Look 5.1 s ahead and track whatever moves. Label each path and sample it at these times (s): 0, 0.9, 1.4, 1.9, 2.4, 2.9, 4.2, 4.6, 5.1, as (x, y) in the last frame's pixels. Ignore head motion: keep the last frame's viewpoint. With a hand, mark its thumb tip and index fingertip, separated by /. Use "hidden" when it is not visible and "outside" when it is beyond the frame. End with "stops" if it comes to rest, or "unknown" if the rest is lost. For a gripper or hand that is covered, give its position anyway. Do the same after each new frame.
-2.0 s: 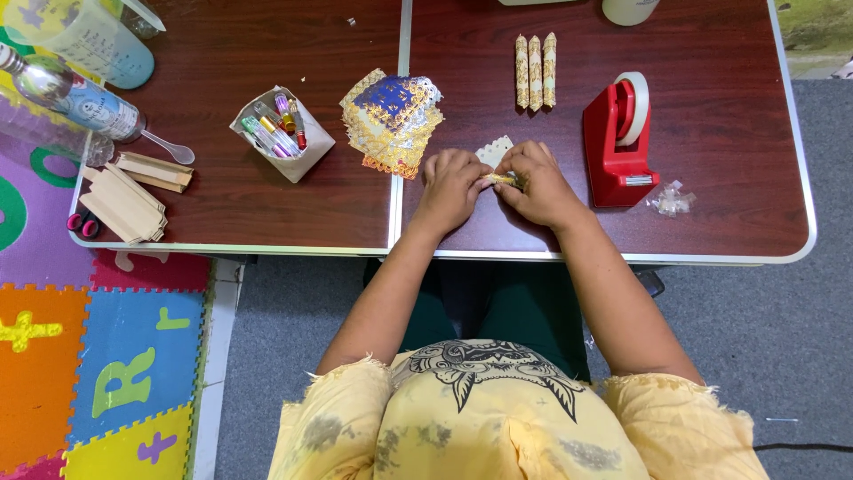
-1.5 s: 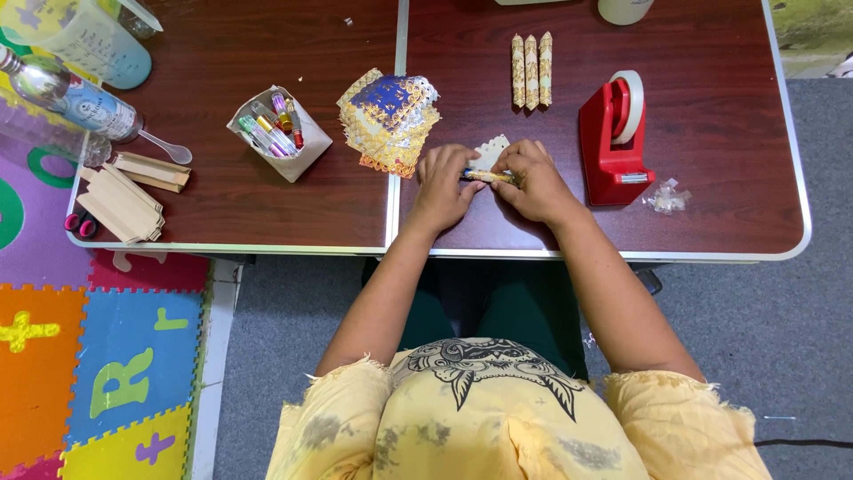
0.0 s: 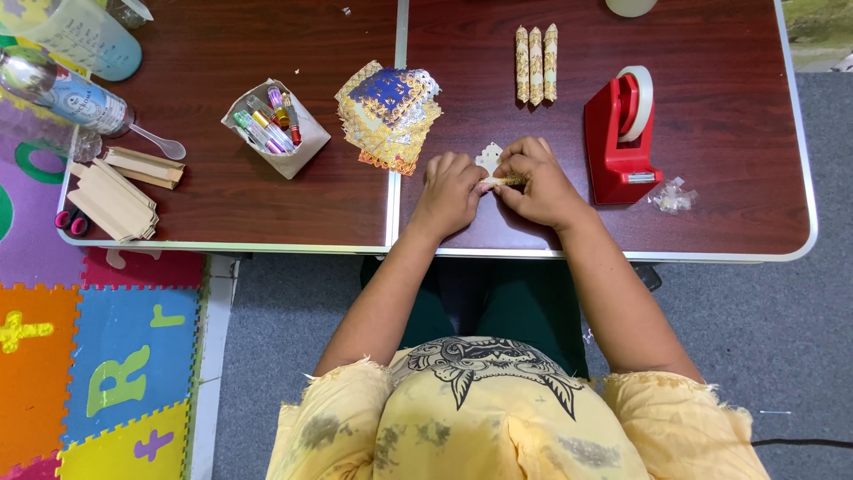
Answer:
right hand: (497, 191)/(498, 176) (497, 186)/(499, 175) (497, 191)/(499, 179) (499, 191)/(500, 179) (500, 188)/(503, 178) (503, 188)/(507, 173) (498, 186)/(502, 175) (497, 181)/(501, 174) (500, 173)/(500, 170)

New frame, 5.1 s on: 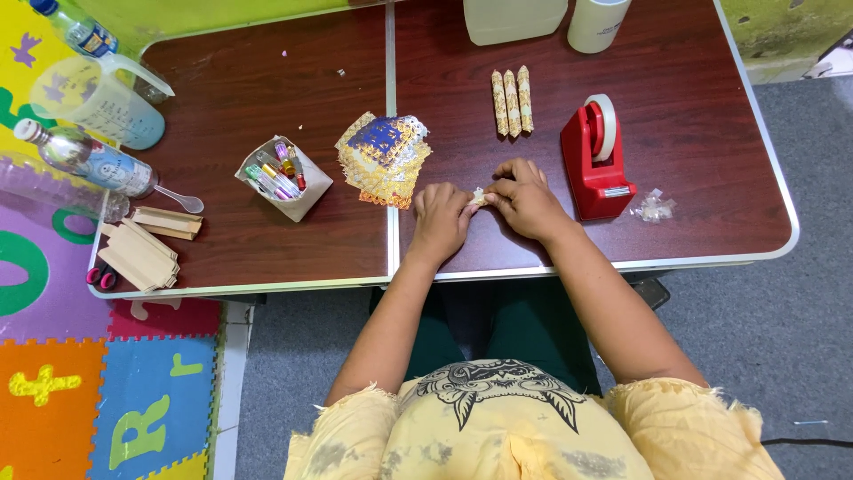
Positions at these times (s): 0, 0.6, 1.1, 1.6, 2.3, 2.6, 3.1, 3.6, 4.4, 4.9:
yellow patterned paper roll: (480, 201) (478, 197) (479, 198) (477, 197) (473, 195) (469, 195) (468, 136) (466, 147) (460, 153) (460, 154)
left hand: (476, 209)/(471, 200) (475, 209)/(471, 197) (474, 211)/(470, 200) (473, 210)/(468, 198) (473, 206)/(468, 196) (472, 201)/(466, 189) (447, 131)/(453, 138) (464, 152)/(458, 152) stops
right hand: (488, 198)/(488, 195) (486, 199)/(486, 195) (485, 209)/(486, 195) (485, 207)/(486, 195) (483, 202)/(484, 191) (478, 196)/(485, 189) (474, 146)/(476, 145) (471, 156)/(470, 158) (469, 158)/(465, 151) (461, 169)/(463, 148)

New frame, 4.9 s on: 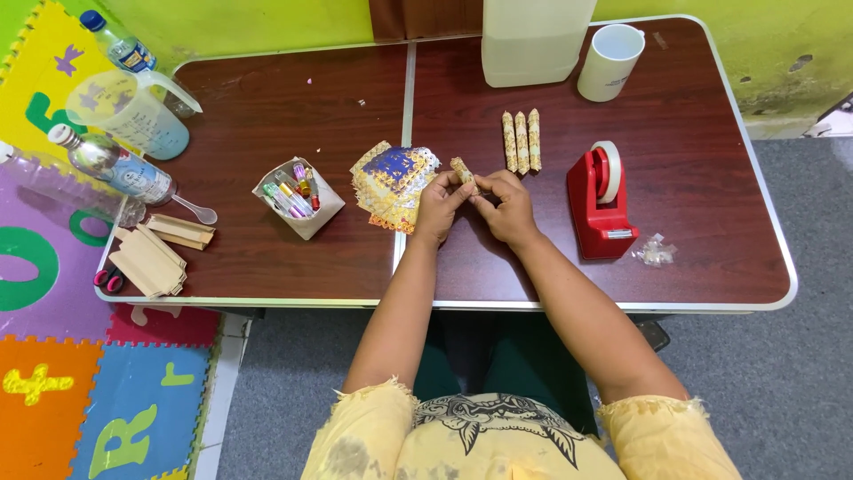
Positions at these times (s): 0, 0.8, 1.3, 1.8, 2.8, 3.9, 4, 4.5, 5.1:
left hand: (474, 183)/(467, 181) (475, 183)/(470, 179) (474, 184)/(466, 178) (471, 180)/(470, 179) (466, 178)/(462, 183) (457, 189)/(465, 174) (468, 195)/(467, 178) (449, 177)/(465, 176) (468, 191)/(468, 177)
right hand: (470, 198)/(474, 178) (476, 192)/(474, 180) (470, 199)/(472, 185) (468, 204)/(467, 196) (465, 205)/(467, 197) (476, 190)/(478, 179) (481, 189)/(486, 178) (472, 192)/(472, 188) (491, 189)/(473, 179)

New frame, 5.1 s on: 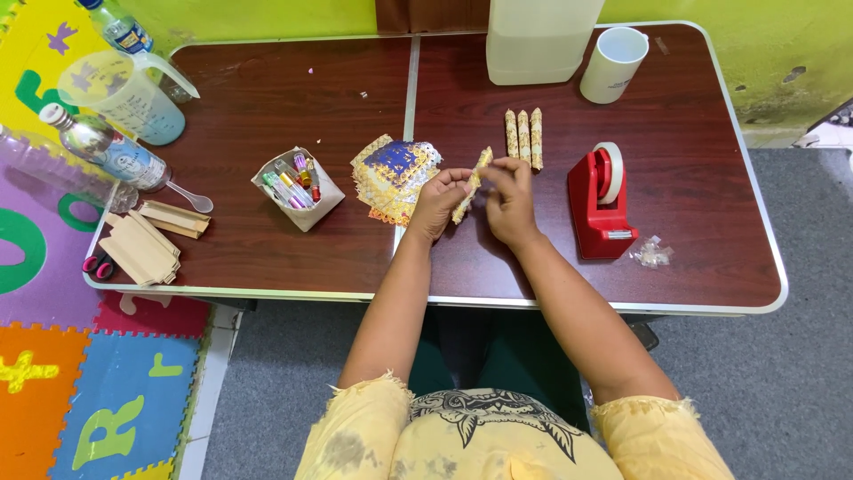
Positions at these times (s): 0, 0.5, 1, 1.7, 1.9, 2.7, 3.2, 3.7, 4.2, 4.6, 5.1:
right hand: (494, 186)/(477, 174) (479, 187)/(485, 192) (481, 185)/(487, 194) (475, 185)/(485, 180) (477, 185)/(488, 192) (476, 191)/(486, 196) (477, 190)/(482, 193) (477, 188)/(481, 198) (476, 194)/(479, 195) stops

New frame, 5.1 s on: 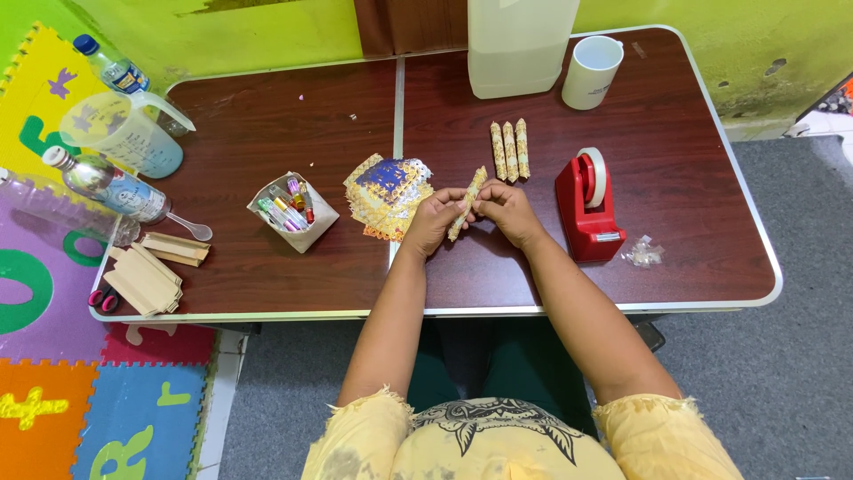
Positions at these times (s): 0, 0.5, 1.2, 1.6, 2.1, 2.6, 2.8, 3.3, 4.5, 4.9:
yellow patterned paper roll: (467, 204) (466, 202) (473, 201) (464, 198) (450, 197) (454, 192) (452, 191) (452, 193) (454, 197) (454, 200)
left hand: (468, 203)/(471, 193) (466, 203)/(469, 192) (458, 197)/(463, 191) (461, 202)/(459, 187) (455, 194)/(447, 186) (460, 196)/(448, 190) (459, 198)/(451, 194) (458, 198)/(449, 195) (461, 203)/(457, 191) (462, 205)/(458, 191)
right hand: (469, 206)/(472, 207) (475, 202)/(472, 205) (470, 208)/(477, 192) (468, 206)/(481, 196) (454, 209)/(455, 197) (462, 201)/(461, 193) (462, 200)/(459, 194) stops

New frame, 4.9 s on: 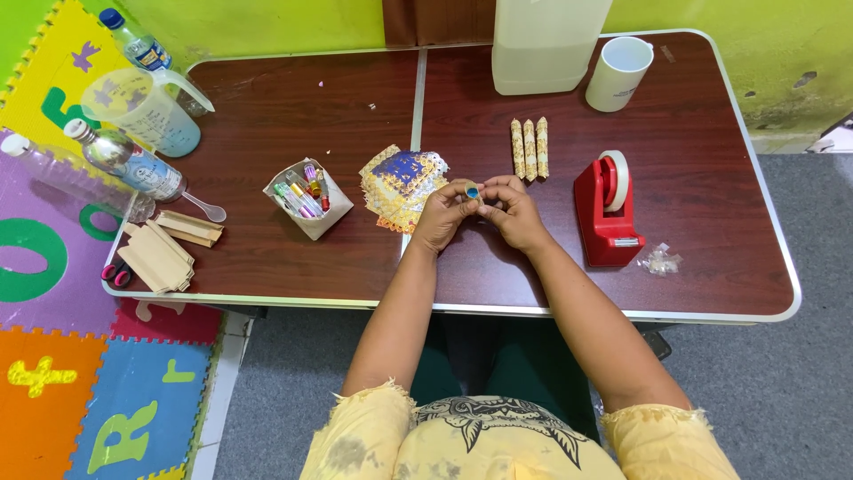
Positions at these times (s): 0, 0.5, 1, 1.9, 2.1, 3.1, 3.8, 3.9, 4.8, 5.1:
yellow patterned paper roll: (473, 196) (472, 194) (492, 184) (496, 191) (495, 190) (487, 188) (481, 199) stops
left hand: (481, 201)/(478, 187) (476, 197)/(476, 186) (487, 200)/(482, 181) (497, 215)/(485, 179) (496, 215)/(485, 178) (484, 194)/(466, 163) (484, 191)/(466, 182) stops
right hand: (479, 208)/(477, 196) (479, 208)/(478, 196) (492, 190)/(493, 189) (494, 190)/(497, 190) (493, 190)/(496, 191) (484, 200)/(485, 198) (485, 210)/(484, 203) (485, 209)/(483, 204) (479, 211)/(479, 210) (479, 212)/(479, 210)

